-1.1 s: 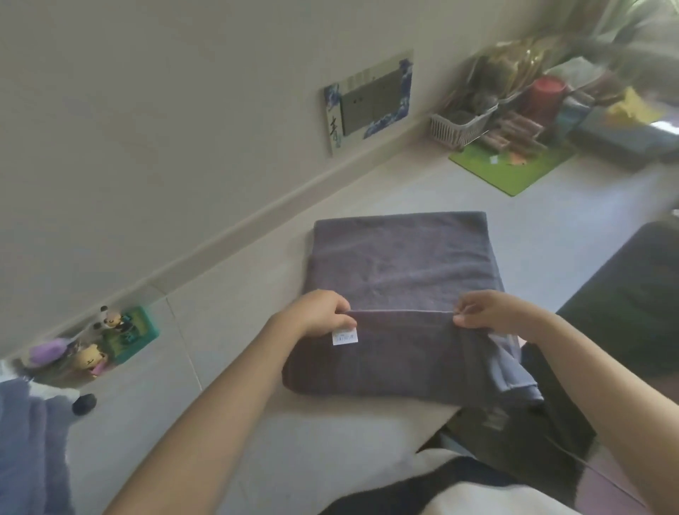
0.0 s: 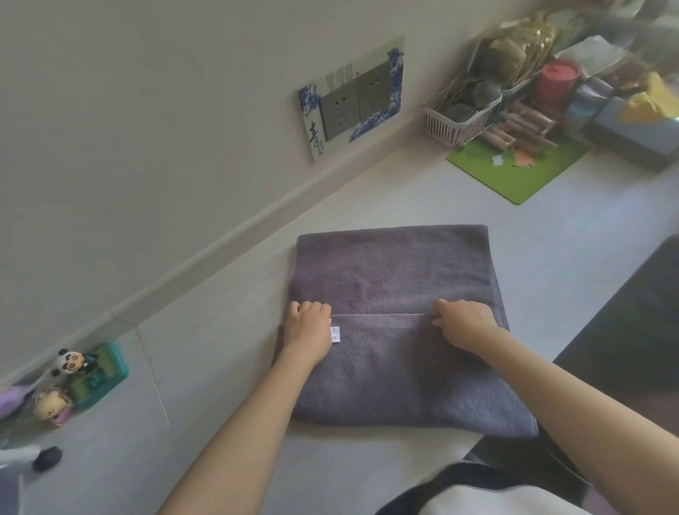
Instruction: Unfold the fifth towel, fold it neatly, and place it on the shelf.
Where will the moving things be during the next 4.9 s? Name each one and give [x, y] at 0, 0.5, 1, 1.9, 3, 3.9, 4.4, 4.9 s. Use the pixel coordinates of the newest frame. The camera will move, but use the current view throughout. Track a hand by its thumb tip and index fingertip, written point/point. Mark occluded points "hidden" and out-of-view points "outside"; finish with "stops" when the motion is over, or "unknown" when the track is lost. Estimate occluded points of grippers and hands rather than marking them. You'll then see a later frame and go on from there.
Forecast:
gray-purple towel: [398, 329] [393, 325] [395, 328] [397, 338] [384, 387] [389, 341] [393, 342] [397, 341]
left hand: [325, 313]/[326, 311] [319, 345]/[320, 333] [377, 375]/[363, 341] [348, 440]/[339, 392] [336, 405]/[313, 426] [339, 309]/[328, 302] [327, 330]/[311, 314] [310, 345]/[279, 356]
right hand: [436, 313]/[442, 308] [454, 313]/[450, 303] [420, 368]/[424, 342] [414, 424]/[413, 410] [426, 379]/[450, 389] [401, 298]/[394, 282] [429, 302]/[446, 273] [392, 338]/[392, 308]

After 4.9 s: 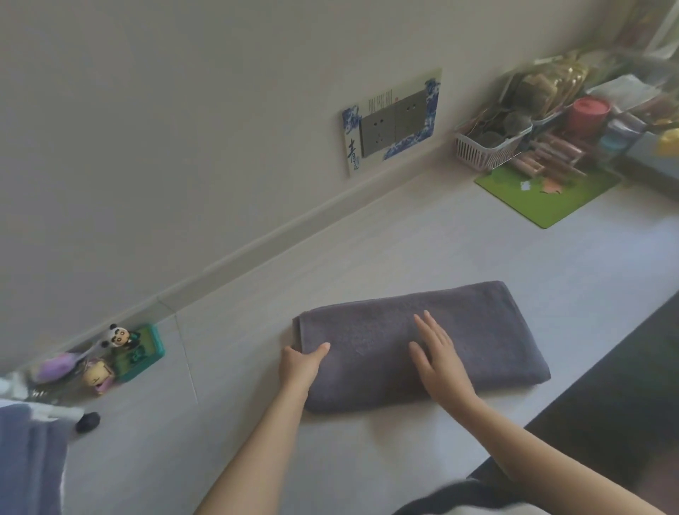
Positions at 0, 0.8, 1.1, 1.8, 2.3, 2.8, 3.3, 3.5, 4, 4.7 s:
gray-purple towel: [416, 346] [469, 341] [484, 328] [483, 327] [481, 332] [464, 348] [255, 357] [27, 361] hidden hidden
left hand: [331, 343]/[301, 351] [429, 296]/[396, 282] [500, 284]/[478, 261] [476, 318]/[452, 297] [483, 319]/[463, 293] [442, 341]/[426, 349] [194, 369]/[189, 365] outside unknown
right hand: [411, 342]/[413, 313] [468, 322]/[444, 319] [546, 306]/[520, 313] [522, 320]/[529, 286] [503, 314]/[510, 283] [475, 324]/[486, 289] [284, 347]/[263, 257] [60, 340]/[41, 221] unknown

